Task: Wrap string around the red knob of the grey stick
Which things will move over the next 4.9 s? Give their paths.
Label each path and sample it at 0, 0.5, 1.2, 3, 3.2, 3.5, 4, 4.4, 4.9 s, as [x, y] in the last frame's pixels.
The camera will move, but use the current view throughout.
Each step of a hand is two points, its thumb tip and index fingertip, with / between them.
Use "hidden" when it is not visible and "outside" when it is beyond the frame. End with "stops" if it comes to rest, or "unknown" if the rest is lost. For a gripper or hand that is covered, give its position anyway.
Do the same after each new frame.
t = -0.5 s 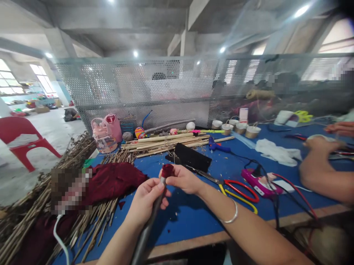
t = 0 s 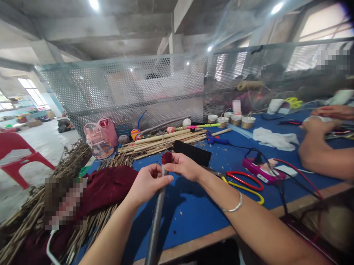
grey stick with red knob: [158, 210] [155, 212] [147, 216] [133, 225] [135, 218] [136, 205] [132, 201] [132, 213] [126, 214]
ball of grey string: hidden hidden hidden [155, 153] [155, 153] [164, 141] [158, 131] [130, 145] [189, 147]
left hand: [173, 177]/[164, 177] [167, 176]/[166, 177] [153, 167]/[158, 181] [145, 162]/[147, 168] [145, 162]/[149, 167] [145, 161]/[150, 167] [139, 160]/[148, 169] [141, 162]/[149, 167] [133, 162]/[138, 171]
right hand: [165, 168]/[165, 166] [167, 169]/[163, 168] [161, 177]/[164, 178] unknown

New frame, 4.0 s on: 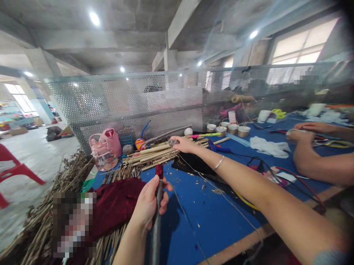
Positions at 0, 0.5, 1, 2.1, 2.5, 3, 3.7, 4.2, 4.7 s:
grey stick with red knob: [157, 216] [158, 229] [154, 231] [154, 235] [152, 235] [151, 235] [155, 239] [154, 241] [155, 232]
ball of grey string: [173, 143] [175, 162] [219, 161] [178, 163] [210, 137] [231, 179] [199, 148] [224, 129] [214, 126]
left hand: [160, 173]/[167, 182] [161, 175]/[168, 179] [155, 175]/[158, 184] [158, 173]/[162, 183] [156, 172]/[159, 181] [159, 175]/[163, 182] stops
right hand: [173, 147]/[174, 145] [167, 162]/[168, 160] [211, 148]/[210, 146] [182, 159]/[179, 154] [214, 135]/[212, 132] [209, 160]/[205, 161] [204, 148]/[203, 144] [226, 131]/[223, 130] [211, 128]/[206, 124]

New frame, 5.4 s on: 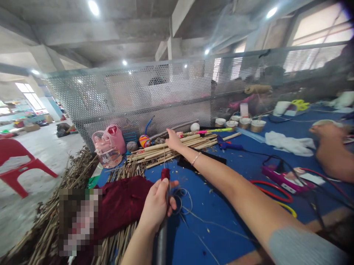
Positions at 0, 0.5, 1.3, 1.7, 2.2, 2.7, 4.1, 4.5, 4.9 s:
grey stick with red knob: [163, 219] [185, 264] outside [202, 264] [195, 261] outside [194, 257] [196, 258] [193, 258]
left hand: [168, 176]/[173, 186] [188, 187]/[189, 193] [197, 177]/[187, 176] [200, 180]/[184, 179] [191, 183]/[184, 184] [140, 258]/[130, 261] [194, 195]/[185, 185] [196, 197]/[185, 186] [198, 198]/[182, 188]
right hand: [165, 139]/[165, 131] [192, 159]/[174, 167] [203, 193]/[187, 174] [201, 186]/[201, 182] [196, 189]/[185, 181] [195, 188]/[187, 184] [196, 193]/[194, 193] [198, 194]/[197, 194] [194, 190]/[195, 188]

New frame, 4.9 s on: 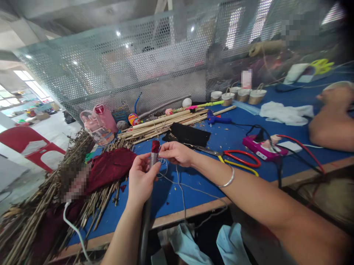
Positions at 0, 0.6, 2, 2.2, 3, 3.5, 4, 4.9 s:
grey stick with red knob: [148, 202] [146, 195] [140, 206] [141, 205] [139, 208] [141, 205] [143, 208] [141, 210]
left hand: [161, 162]/[152, 156] [159, 169]/[150, 161] [151, 167]/[145, 162] [151, 166]/[146, 162] [150, 168]/[144, 165] [151, 167]/[150, 167] [153, 170]/[151, 168] [153, 169]/[148, 167]
right hand: [157, 156]/[163, 156] [153, 161]/[153, 157] [152, 162]/[156, 165] [152, 161]/[152, 157] [154, 163]/[156, 163] [153, 163]/[150, 159] stops

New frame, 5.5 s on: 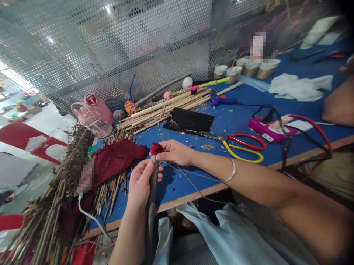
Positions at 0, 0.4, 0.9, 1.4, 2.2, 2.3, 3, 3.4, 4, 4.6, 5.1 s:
grey stick with red knob: [152, 202] [151, 203] [150, 203] [150, 203] [149, 205] [150, 205] [149, 205] [150, 206] [150, 205] [149, 206] [155, 193]
left hand: [154, 161]/[156, 162] [155, 162]/[154, 162] [157, 164]/[152, 160] [155, 164]/[154, 162] [155, 166]/[157, 166] [156, 166]/[157, 165] [154, 165]/[156, 169] [160, 168]/[153, 165] [158, 169]/[149, 164] [153, 165]/[145, 157] [164, 172]/[154, 160]

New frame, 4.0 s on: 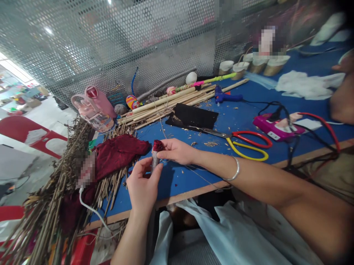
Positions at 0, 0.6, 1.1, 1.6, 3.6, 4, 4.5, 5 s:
grey stick with red knob: [152, 200] [151, 201] [157, 188] [154, 202] [156, 184] [160, 169] [159, 171] [159, 173]
left hand: [160, 164]/[151, 159] [156, 160]/[147, 152] [167, 167]/[157, 156] [163, 171]/[160, 163] [159, 170]/[153, 156] [162, 168]/[158, 158] unknown
right hand: [156, 157]/[154, 154] [158, 156]/[152, 152] [158, 156]/[156, 154] [159, 164]/[157, 159] [185, 138]/[188, 141] [159, 105]/[162, 102] [140, 56]/[140, 65] outside

